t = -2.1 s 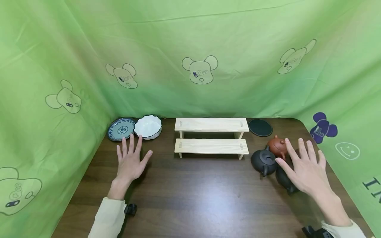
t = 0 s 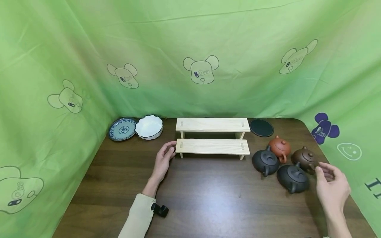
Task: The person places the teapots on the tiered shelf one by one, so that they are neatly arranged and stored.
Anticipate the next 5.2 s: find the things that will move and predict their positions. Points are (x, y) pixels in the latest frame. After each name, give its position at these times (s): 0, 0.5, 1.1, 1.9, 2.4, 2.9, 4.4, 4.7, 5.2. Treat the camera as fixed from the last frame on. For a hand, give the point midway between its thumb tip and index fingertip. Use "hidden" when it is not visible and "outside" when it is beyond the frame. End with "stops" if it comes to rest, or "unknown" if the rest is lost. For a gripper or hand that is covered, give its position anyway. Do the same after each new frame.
brown clay teapot: (304, 159) (304, 159) (304, 158) (304, 159) (308, 158) (319, 159) (305, 147) (291, 143) (269, 138)
right hand: (324, 165) (326, 171) (319, 173) (317, 171) (319, 169) (328, 169) (315, 161) (301, 159) (279, 152)

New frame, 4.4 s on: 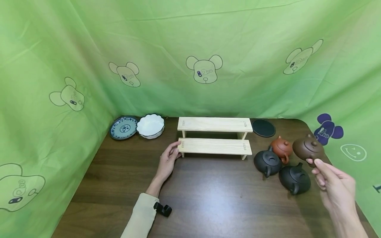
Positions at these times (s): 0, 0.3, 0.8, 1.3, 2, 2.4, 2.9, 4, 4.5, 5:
brown clay teapot: (308, 148) (294, 144) (272, 138) (253, 137) (236, 136) (229, 135) (221, 132) (203, 130) (200, 126) (196, 124)
right hand: (319, 162) (305, 160) (282, 153) (264, 153) (247, 153) (239, 151) (228, 148) (208, 144) (201, 136) (197, 132)

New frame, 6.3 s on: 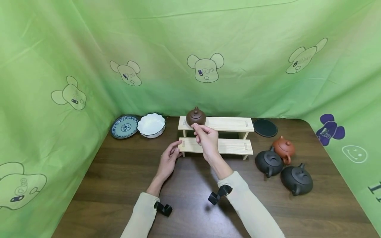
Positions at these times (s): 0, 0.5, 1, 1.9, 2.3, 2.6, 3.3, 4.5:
right hand: (195, 125) (197, 126) (198, 127) (208, 130) (213, 134) (218, 137) (236, 148) (272, 167)

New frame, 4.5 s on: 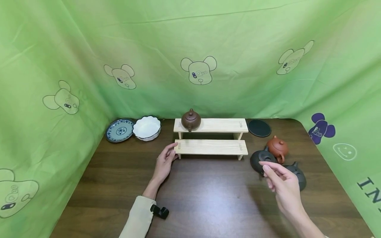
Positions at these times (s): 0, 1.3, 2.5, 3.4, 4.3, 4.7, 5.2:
black clay teapot: (295, 176) (295, 176) (289, 177) (290, 178) (301, 176) (302, 169) (292, 160)
right hand: (266, 166) (299, 190) (288, 191) (292, 191) (304, 189) (308, 184) (298, 176)

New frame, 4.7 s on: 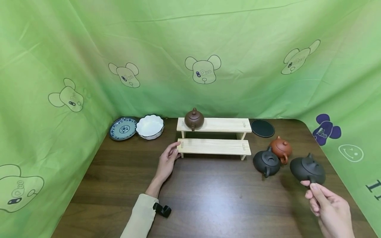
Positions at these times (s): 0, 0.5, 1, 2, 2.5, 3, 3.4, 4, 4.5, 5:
black clay teapot: (307, 170) (296, 160) (282, 149) (260, 134) (250, 129) (243, 125) (239, 122) stops
right hand: (312, 186) (302, 177) (288, 166) (264, 148) (255, 140) (247, 137) (243, 134) (241, 131) (242, 131) (246, 133)

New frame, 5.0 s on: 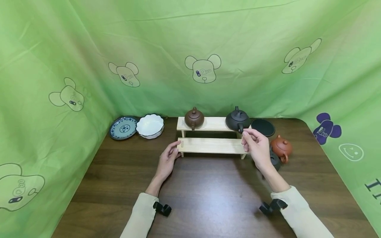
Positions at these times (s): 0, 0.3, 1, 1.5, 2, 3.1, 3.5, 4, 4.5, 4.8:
black clay teapot: (273, 161) (273, 161) (273, 161) (273, 161) (273, 161) (273, 161) (273, 161) (265, 164) stops
right hand: (246, 133) (250, 135) (259, 145) (267, 155) (274, 164) (269, 176) (263, 175) (267, 174) (270, 178) (270, 178)

